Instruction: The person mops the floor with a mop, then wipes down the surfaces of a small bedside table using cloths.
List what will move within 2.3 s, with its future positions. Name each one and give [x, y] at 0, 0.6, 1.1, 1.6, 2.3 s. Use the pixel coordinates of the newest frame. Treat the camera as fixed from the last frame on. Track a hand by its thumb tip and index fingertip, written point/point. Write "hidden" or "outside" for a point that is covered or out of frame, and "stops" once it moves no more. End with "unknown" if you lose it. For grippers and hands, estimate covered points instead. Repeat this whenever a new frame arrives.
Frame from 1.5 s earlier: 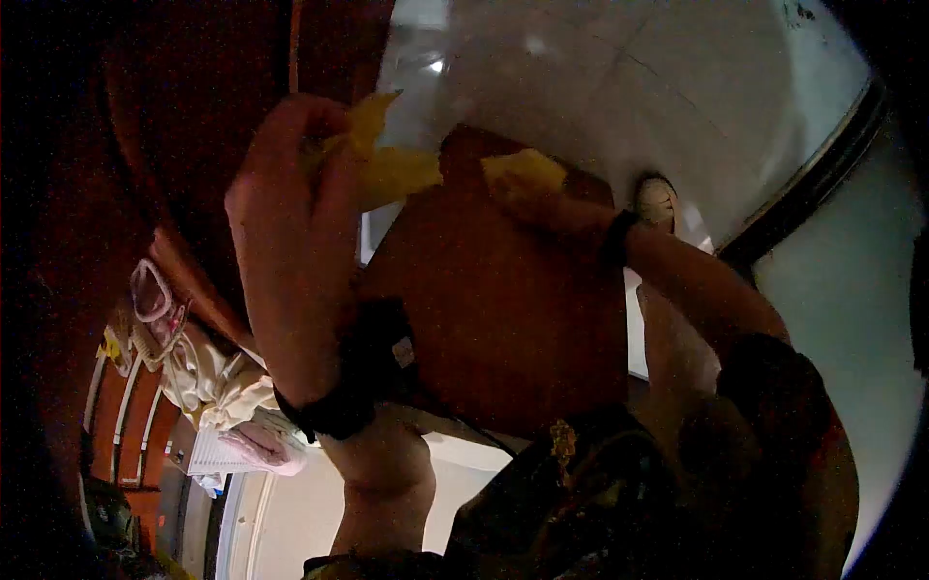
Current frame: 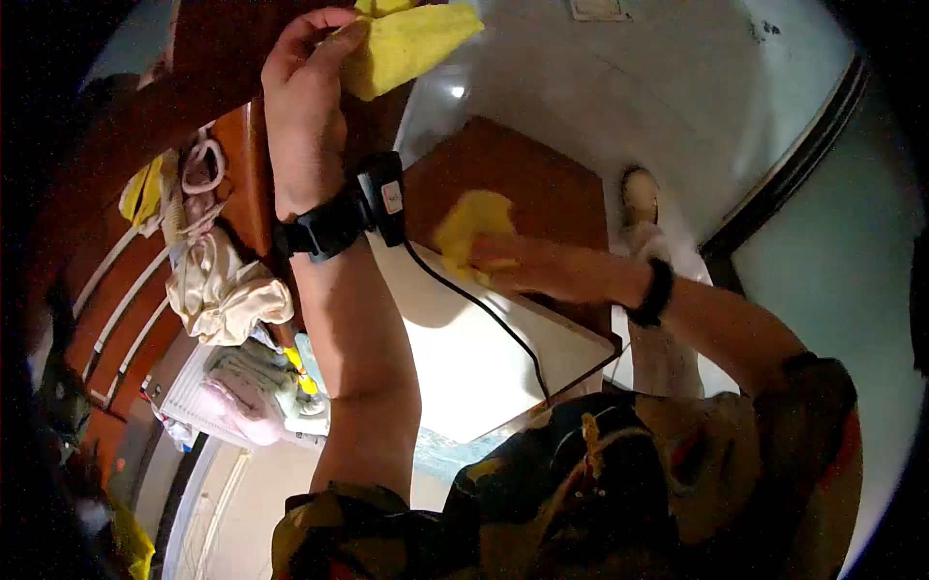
yellow cloth: [404, 43] [252, 167] [293, 300] [356, 359] [326, 277]
stained yellow cloth: [473, 232] [429, 156] [414, 278] [527, 243] [414, 206]
left hand: [352, 26]/[355, 18] [216, 197]/[219, 188] [276, 317]/[267, 303] [321, 353]/[327, 331] [304, 271]/[315, 240]
right hand: [488, 277]/[466, 263] [470, 88]/[412, 103] [403, 264]/[380, 186] [548, 260]/[527, 232] [429, 225]/[427, 210]

